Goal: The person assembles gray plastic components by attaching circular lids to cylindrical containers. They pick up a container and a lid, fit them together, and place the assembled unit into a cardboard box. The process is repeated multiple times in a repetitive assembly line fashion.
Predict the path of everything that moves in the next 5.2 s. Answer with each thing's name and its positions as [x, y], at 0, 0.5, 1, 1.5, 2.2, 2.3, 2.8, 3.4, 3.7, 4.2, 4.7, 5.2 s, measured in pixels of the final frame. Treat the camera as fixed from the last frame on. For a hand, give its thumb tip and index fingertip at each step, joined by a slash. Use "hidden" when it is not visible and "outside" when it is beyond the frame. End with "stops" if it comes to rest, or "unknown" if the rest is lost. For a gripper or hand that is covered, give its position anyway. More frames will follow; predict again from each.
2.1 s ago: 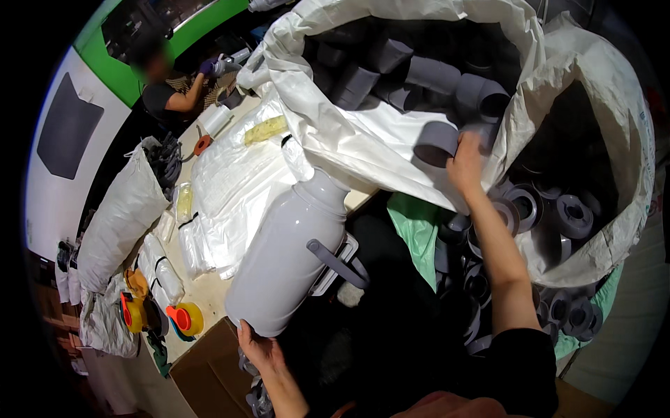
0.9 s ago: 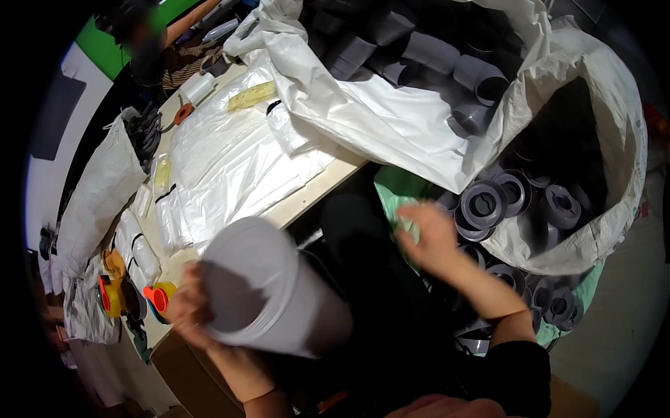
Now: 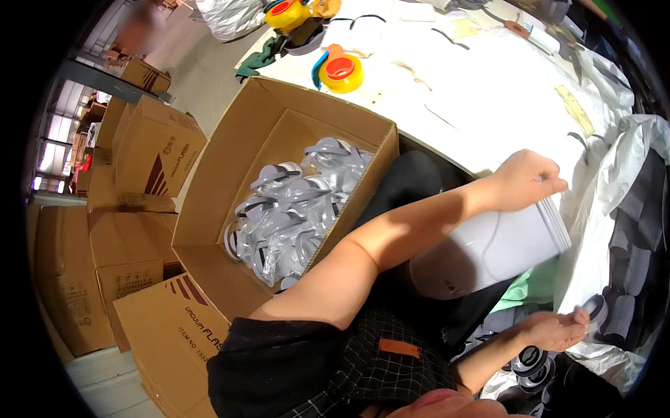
gray vacuum flask with handle: [490, 249] [489, 228] [480, 217] [510, 246] [502, 251] [502, 251] [488, 245] [486, 292] [493, 286] stops
gray circular base lid: [534, 354] [534, 353] [534, 352] [538, 363] [560, 218] [558, 216] [539, 206] [544, 314] [543, 303] [552, 309] stops
clear plastic bag: hidden hidden hidden hidden hidden hidden hidden hidden [640, 177] [612, 145] [586, 128] [607, 134]
left hand: [564, 187]/[539, 191] [525, 150]/[515, 164] [534, 131]/[505, 138] [561, 192]/[561, 140] [532, 218]/[536, 148] [533, 218]/[536, 150] [520, 232]/[541, 181] [483, 216]/[481, 231] [533, 177]/[532, 176] [511, 172]/[510, 164] [509, 156]/[508, 152] [516, 132]/[513, 138]
right hand: [574, 315]/[565, 309] [503, 305]/[517, 303] [525, 354]/[538, 359] [555, 367]/[562, 367] [579, 287]/[586, 225] [579, 286]/[583, 224] [528, 237]/[570, 221] [585, 320]/[570, 319] [589, 306]/[577, 302] [553, 182]/[562, 170] [532, 178]/[543, 161] [520, 187]/[534, 170]

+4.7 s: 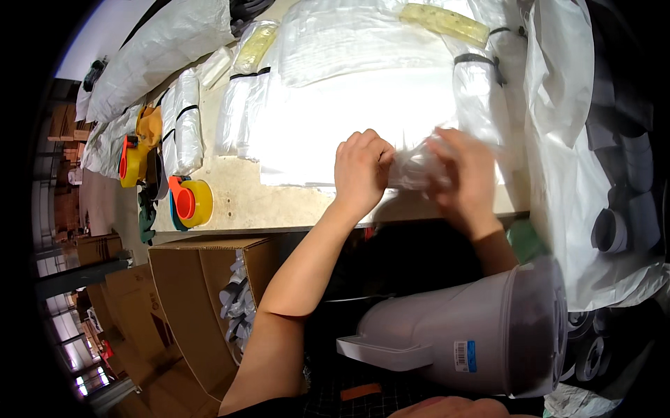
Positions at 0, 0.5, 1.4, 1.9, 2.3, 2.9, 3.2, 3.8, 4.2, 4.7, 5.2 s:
gray vacuum flask with handle: [450, 334] [450, 334] [450, 334] [399, 247] [222, 313] [290, 253] stops
gray circular base lid: [539, 327] [539, 327] [539, 327] [423, 123] hidden hidden hidden hidden hidden hidden hidden
gray plastic cup cap: hidden hidden outside [306, 336] [292, 295] [282, 258] stops
clear plastic bag: [410, 165] [487, 200] [544, 330] [315, 373] [152, 416] [217, 326] stops
bagged gray vacuum flask: hidden hidden hidden hidden hidden hidden hidden [270, 365] [238, 356] stops
left hand: [393, 159]/[386, 158] [374, 134]/[378, 143] [490, 362]/[496, 364] [350, 371]/[346, 365] [314, 352]/[304, 343] [286, 260]/[261, 248] [300, 332]/[269, 329] [294, 363]/[272, 362] [297, 330]/[275, 332] [261, 321]/[249, 331] [245, 311]/[221, 313]
right hand: [435, 173]/[434, 145] [427, 193]/[430, 163] [580, 312]/[579, 302] [410, 309]/[416, 286] [270, 325]/[265, 303] [379, 304]/[374, 301] [388, 296]/[382, 294] [392, 296]/[387, 294] [390, 295]/[388, 295] [393, 290]/[389, 289] [395, 294]/[392, 292]

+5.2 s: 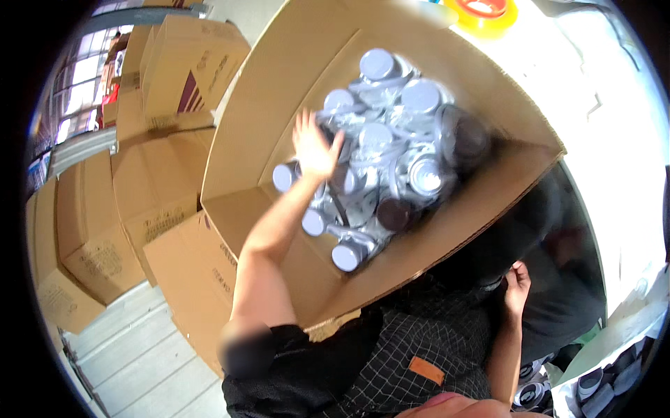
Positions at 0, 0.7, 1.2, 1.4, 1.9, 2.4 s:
open cardboard box: [372, 157] [372, 157] [341, 175] [340, 171] [325, 173] [328, 157]
left hand: [351, 138]/[316, 116] [353, 162]/[323, 134] [298, 277]/[294, 271] [274, 247]/[266, 237] [260, 178]/[255, 167] [312, 219]/[290, 193]
right hand: [508, 266]/[509, 262] [560, 137]/[576, 119] [509, 84]/[507, 75] [512, 141]/[513, 133] [402, 153]/[400, 114] [368, 199]/[353, 165]

